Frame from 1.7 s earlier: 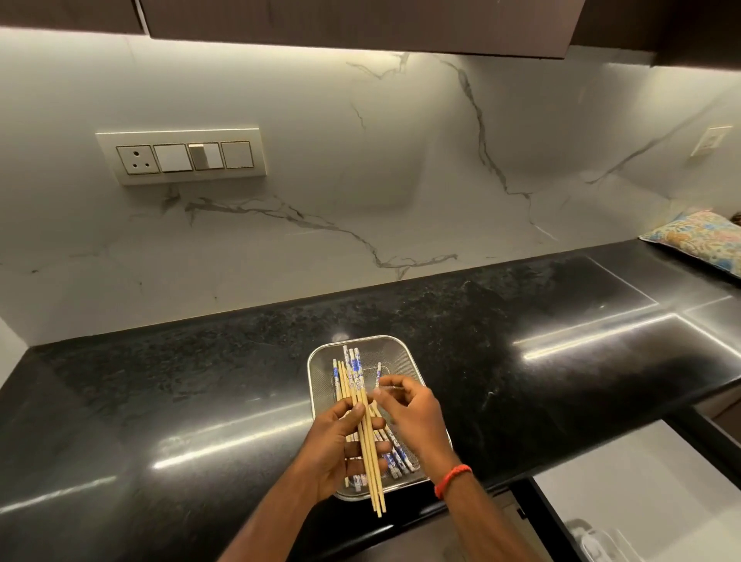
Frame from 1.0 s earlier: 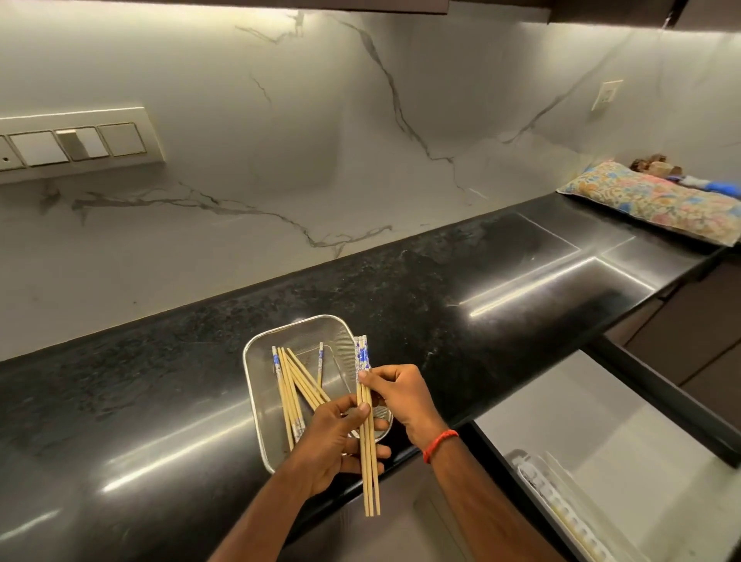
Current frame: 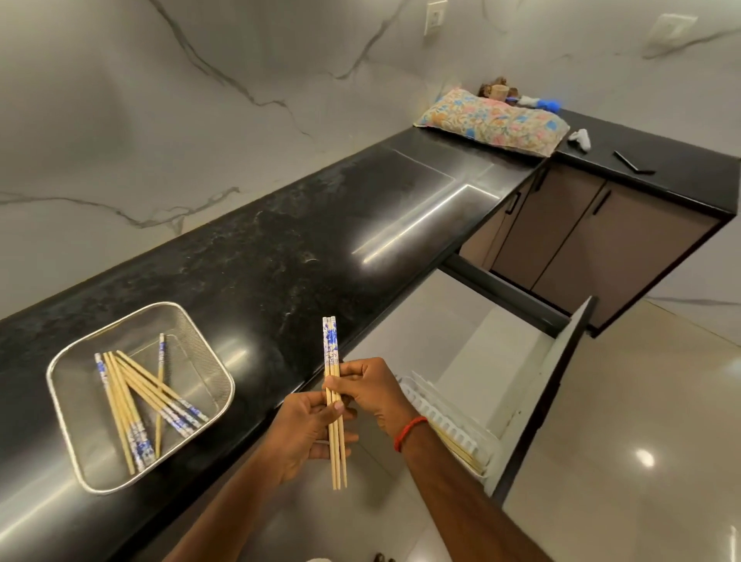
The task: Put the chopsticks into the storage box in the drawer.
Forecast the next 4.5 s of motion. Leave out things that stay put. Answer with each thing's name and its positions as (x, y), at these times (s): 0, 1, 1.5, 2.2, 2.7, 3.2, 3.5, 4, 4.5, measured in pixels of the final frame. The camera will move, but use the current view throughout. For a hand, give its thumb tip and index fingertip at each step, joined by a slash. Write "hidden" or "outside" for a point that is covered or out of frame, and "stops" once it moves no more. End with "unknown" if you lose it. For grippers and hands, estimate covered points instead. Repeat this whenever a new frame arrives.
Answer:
bunch of wooden chopsticks with blue-white tops: (335, 402) (409, 387) (446, 385) (434, 417) (432, 415) (432, 417) (431, 416) hidden hidden
left hand: (342, 404)/(347, 402) (423, 408)/(420, 406) (418, 411)/(414, 415) (405, 407)/(406, 417) (405, 413)/(407, 420) (400, 419)/(401, 429) (397, 421)/(399, 429) (388, 412)/(391, 420) (350, 377)/(356, 382)
right hand: (326, 378)/(325, 375) (404, 380)/(401, 376) (440, 388)/(442, 389) (441, 409)/(438, 411) (443, 412)/(438, 414) (441, 417)/(437, 416) (439, 416)/(434, 416) (425, 404)/(426, 408) (378, 363)/(380, 366)

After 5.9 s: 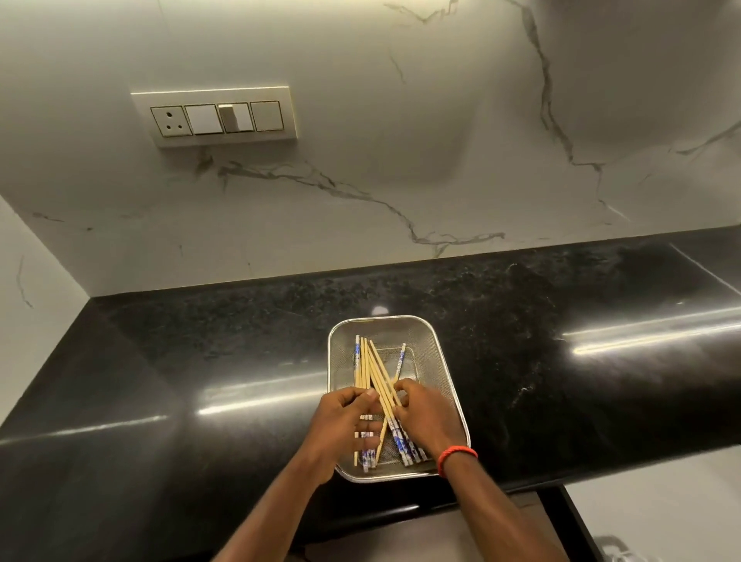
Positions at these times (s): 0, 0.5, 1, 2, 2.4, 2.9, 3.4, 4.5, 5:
bunch of wooden chopsticks with blue-white tops: (389, 400) (387, 362) (356, 392) (361, 395) (346, 404) (341, 402) (359, 405) (480, 451) (580, 489)
left hand: (372, 393)/(381, 399) (357, 377)/(371, 391) (371, 390)/(382, 395) (356, 383)/(376, 388) (344, 392)/(360, 391) (339, 390)/(353, 389) (357, 391)/(372, 395) (488, 463)/(499, 461) (581, 532)/(585, 529)
right hand: (392, 405)/(392, 384) (388, 373)/(387, 365) (382, 372)/(374, 352) (373, 374)/(359, 368) (380, 389)/(383, 374) (392, 407)/(393, 393) (376, 379)/(363, 372) (478, 436)/(487, 417) (585, 484)/(580, 468)

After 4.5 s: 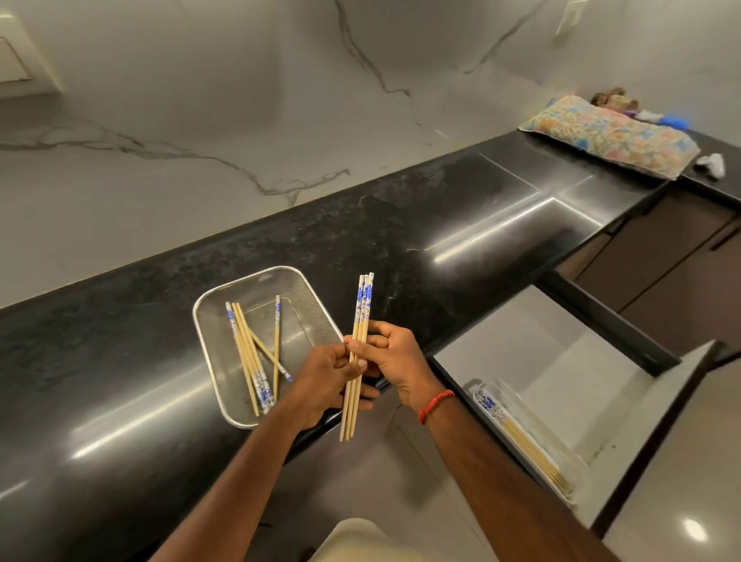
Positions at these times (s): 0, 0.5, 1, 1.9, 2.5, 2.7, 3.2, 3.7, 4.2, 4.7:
bunch of wooden chopsticks with blue-white tops: (357, 355) (433, 351) (478, 361) (552, 382) (526, 414) (522, 413) (521, 414) (524, 419) hidden hidden
left hand: (363, 360)/(372, 355) (436, 379)/(440, 376) (476, 401)/(475, 399) (487, 397)/(486, 403) (478, 409)/(474, 415) (476, 411)/(472, 419) (476, 409)/(473, 417) (477, 410)/(473, 418) (471, 415)/(469, 423) (470, 418)/(468, 427)
right hand: (349, 342)/(355, 327) (431, 344)/(429, 336) (474, 361)/(469, 353) (547, 393)/(545, 388) (533, 424)/(533, 423) (528, 425)/(529, 424) (528, 426)/(528, 425) (524, 429)/(529, 426) (527, 432)/(531, 422) (526, 437)/(526, 431)

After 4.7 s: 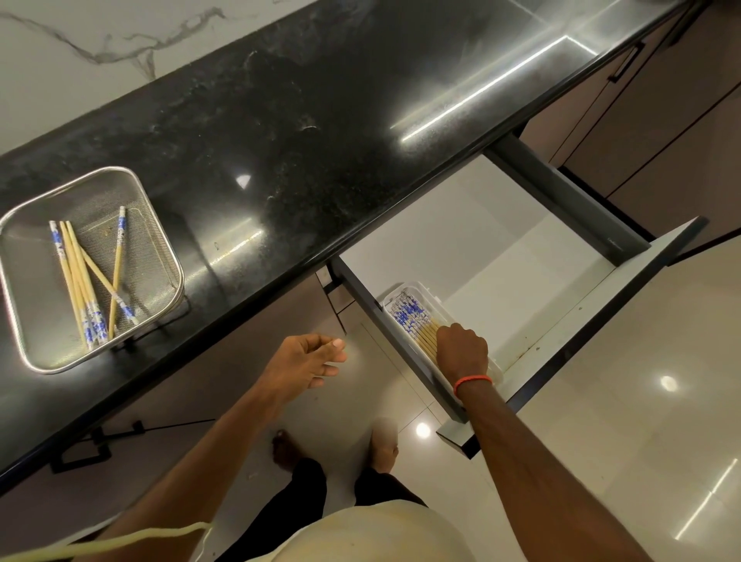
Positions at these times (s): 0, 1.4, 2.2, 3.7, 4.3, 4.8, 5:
left hand: (339, 340)/(343, 347) (332, 339)/(338, 345) (332, 356)/(336, 362) (209, 292)/(218, 291) (35, 277)/(56, 280) outside outside
right hand: (438, 345)/(442, 338) (432, 346)/(438, 341) (433, 351)/(443, 348) (265, 266)/(268, 240) (84, 289)/(91, 265) (79, 305)/(96, 283) (104, 319)/(105, 287)

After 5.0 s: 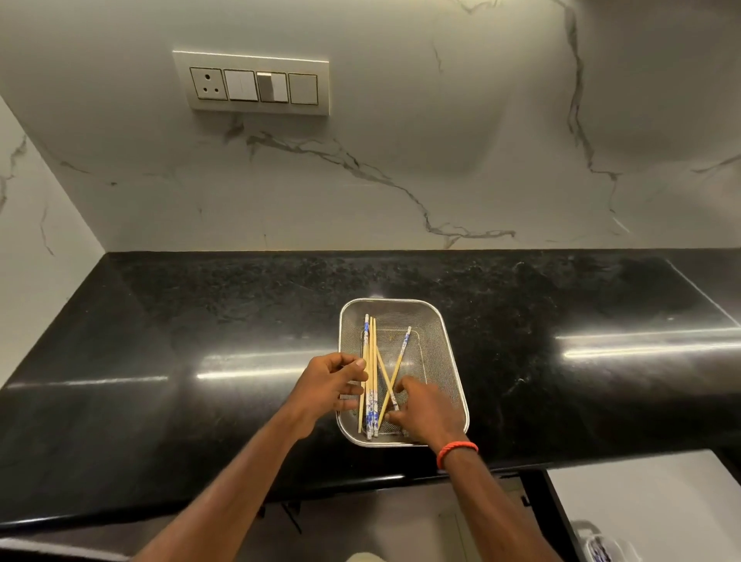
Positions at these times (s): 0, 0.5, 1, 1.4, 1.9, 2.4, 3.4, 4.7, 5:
bunch of wooden chopsticks with blue-white tops: (387, 381) (405, 346) (355, 352) (347, 363) (344, 374) (350, 367) (332, 364) (381, 394) (411, 409)
left hand: (363, 362)/(367, 364) (374, 344)/(369, 325) (358, 336)/(373, 343) (347, 346)/(359, 346) (350, 362)/(354, 354) (350, 359)/(361, 357) (336, 351)/(343, 350) (383, 382)/(394, 379) (418, 399)/(429, 392)
right hand: (385, 413)/(394, 388) (419, 332)/(420, 333) (395, 338)/(404, 329) (383, 387)/(388, 380) (396, 370)/(394, 361) (346, 380)/(353, 369) (370, 388)/(378, 363) (381, 363)/(403, 331) (409, 379)/(437, 348)

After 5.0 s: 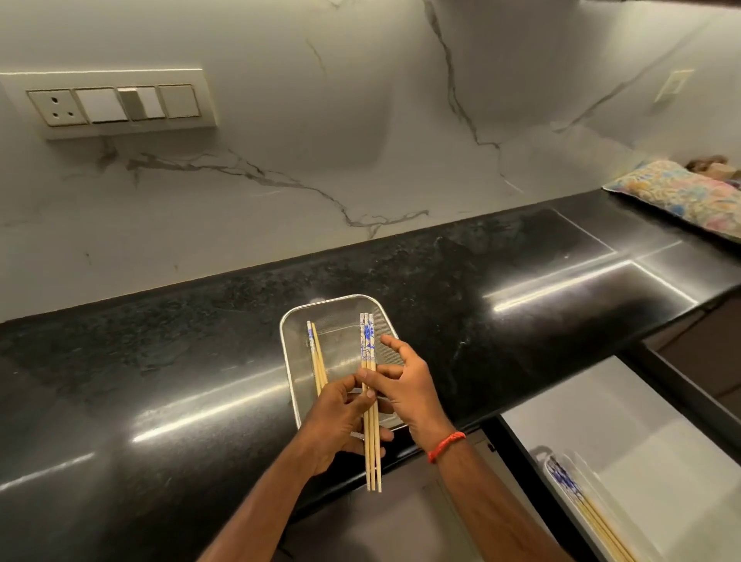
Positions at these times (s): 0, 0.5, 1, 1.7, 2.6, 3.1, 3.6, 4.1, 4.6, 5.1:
bunch of wooden chopsticks with blue-white tops: (370, 401) (448, 395) (507, 404) (566, 434) (621, 490) (594, 518) (595, 515) (592, 520) hidden hidden
left hand: (374, 389)/(383, 379) (445, 423)/(446, 419) (505, 433)/(507, 430) (563, 482)/(561, 469) (578, 475)/(578, 477) (564, 478)/(563, 479) (567, 476)/(563, 477) (569, 474)/(568, 476) (565, 475)/(564, 477) (526, 445)/(524, 446)
right hand: (361, 373)/(381, 336) (445, 370)/(463, 342) (504, 394)/(502, 381) (566, 430)/(560, 417) (612, 490)/(615, 490) (596, 526)/(592, 527) (603, 525)/(594, 523) (601, 523)/(586, 522) (592, 518)/(583, 513) (564, 429)/(559, 425)

